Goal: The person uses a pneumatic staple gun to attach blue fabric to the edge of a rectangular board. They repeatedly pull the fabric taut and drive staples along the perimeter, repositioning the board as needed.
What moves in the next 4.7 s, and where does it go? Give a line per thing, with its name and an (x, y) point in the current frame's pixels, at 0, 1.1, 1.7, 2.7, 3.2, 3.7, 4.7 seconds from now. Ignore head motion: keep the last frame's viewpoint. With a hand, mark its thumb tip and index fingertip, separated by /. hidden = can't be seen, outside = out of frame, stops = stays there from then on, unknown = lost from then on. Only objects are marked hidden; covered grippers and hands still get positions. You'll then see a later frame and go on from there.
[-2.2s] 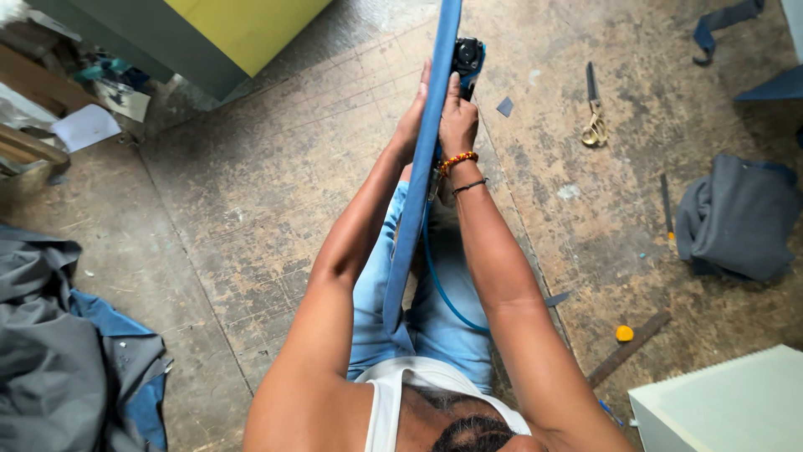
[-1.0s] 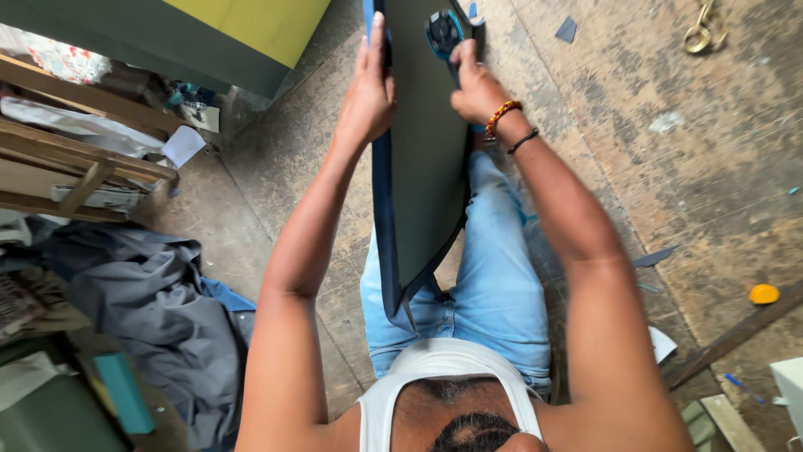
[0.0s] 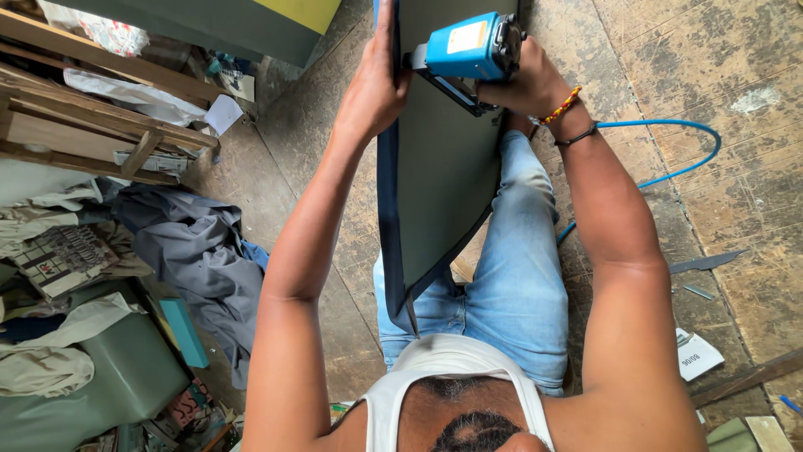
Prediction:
board covered in blue fabric: (439, 163) (459, 128) stops
blue pneumatic staple gun: (467, 60) (644, 252) (574, 265) (562, 174) (504, 145) (502, 158) (689, 190)
strip of staples: hidden hidden outside (677, 332) (661, 308) (669, 292) (716, 202)
left hand: (403, 72)/outside (497, 240)/(501, 193) (474, 276)/(502, 289) (501, 267)/(512, 267) (480, 248)/(491, 247) (489, 236)/(487, 246) (601, 284)/(575, 262)
right hand: (482, 87)/(477, 60) (620, 280)/(618, 267) (620, 324)/(574, 294) unknown

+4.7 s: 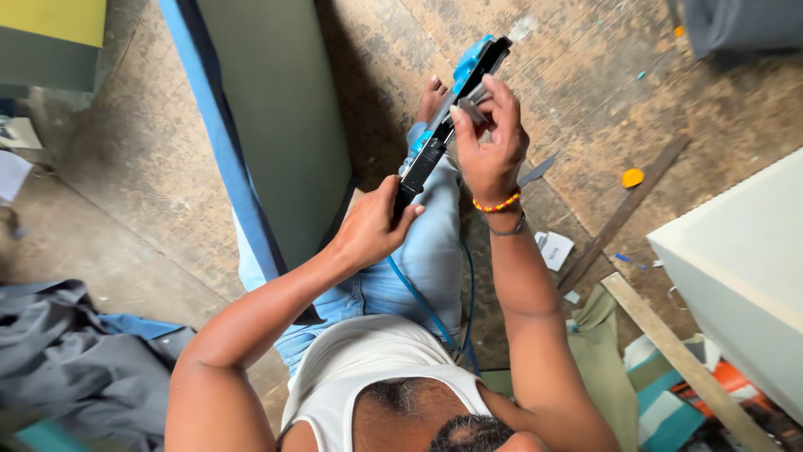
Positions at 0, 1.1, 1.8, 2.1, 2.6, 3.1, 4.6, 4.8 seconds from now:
board covered in blue fabric: (270, 132) (270, 132) (270, 132) (270, 132) (270, 132) (270, 132) (277, 72) (281, 84)
blue pneumatic staple gun: (454, 107) (490, 119) (513, 109) (508, 108) (495, 54) (414, 115) outside outside
strip of staples: (472, 110) (580, 109) (548, 116) hidden hidden hidden hidden hidden
left hand: (422, 209)/(398, 198) (404, 233)/(395, 201) (417, 233)/(407, 198) (414, 231)/(404, 195) (404, 212)/(417, 170) (346, 143)/(387, 139) (272, 133)/(213, 79) (250, 131)/(210, 79)
right hand: (459, 109)/(490, 74) (569, 117)/(579, 98) (548, 122)/(519, 74) (594, 118)/(622, 71) (551, 47)/(499, 48) (433, 148)/(411, 147) outside/(179, 0) outside/(189, 21)

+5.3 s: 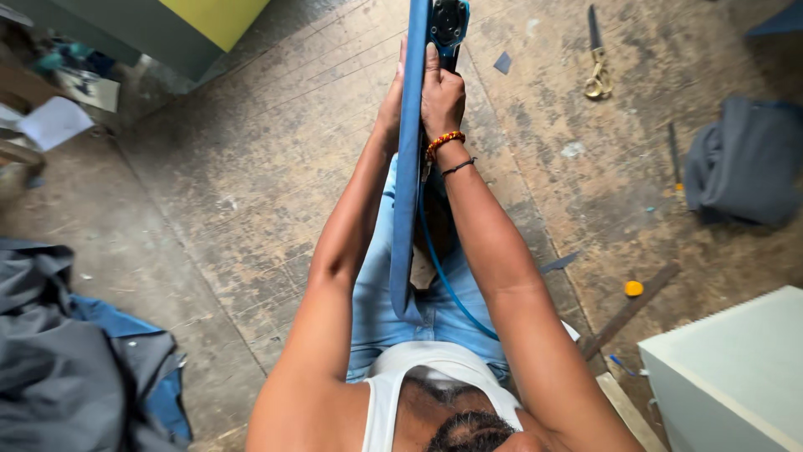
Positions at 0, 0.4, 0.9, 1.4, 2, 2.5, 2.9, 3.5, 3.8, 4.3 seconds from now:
board covered in blue fabric: (412, 144) (410, 156) (414, 168) (400, 170) (401, 183) (400, 184) (406, 177) (428, 184) (427, 179) (417, 184)
blue pneumatic staple gun: (448, 35) (447, 43) (441, 46) (448, 78) (436, 89) (435, 105) (462, 93) (470, 125) (467, 127) (457, 130)
left hand: (403, 45)/(413, 18) (404, 35)/outside (422, 65)/(413, 13) (378, 81)/(361, 25) (377, 95)/(362, 36) (369, 106)/(358, 40) (401, 98)/(380, 34) (416, 131)/(418, 102) (426, 139)/(423, 100) (426, 135)/(421, 97)
right hand: (430, 30)/(420, 83) (429, 37)/(421, 89) (426, 37)/(416, 87) (456, 102)/(470, 60) (443, 109)/(446, 92) (444, 131)/(443, 116) (456, 112)/(471, 86) (461, 122)/(448, 161) (450, 115)/(437, 157) (444, 114)/(421, 150)

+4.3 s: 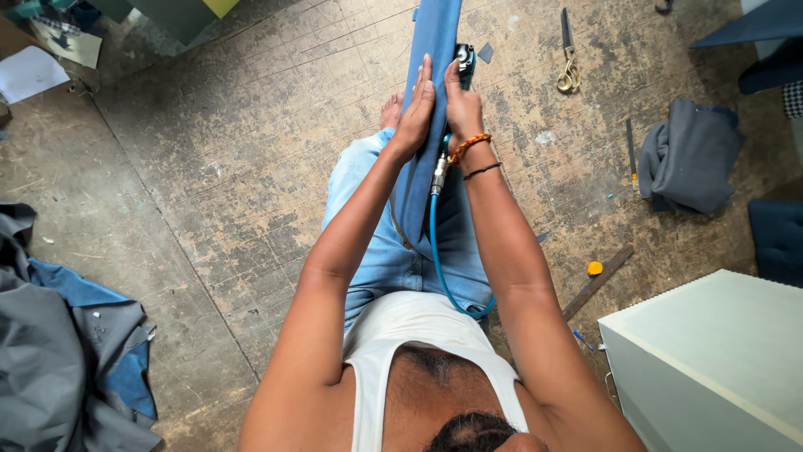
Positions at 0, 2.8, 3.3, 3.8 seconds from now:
board covered in blue fabric: (424, 119) (407, 149) stops
blue pneumatic staple gun: (463, 69) hidden (451, 94) (471, 85)
left hand: (435, 72)/(431, 42) (394, 79)/(390, 72) (394, 93)/(390, 74) (408, 90)/(396, 74)

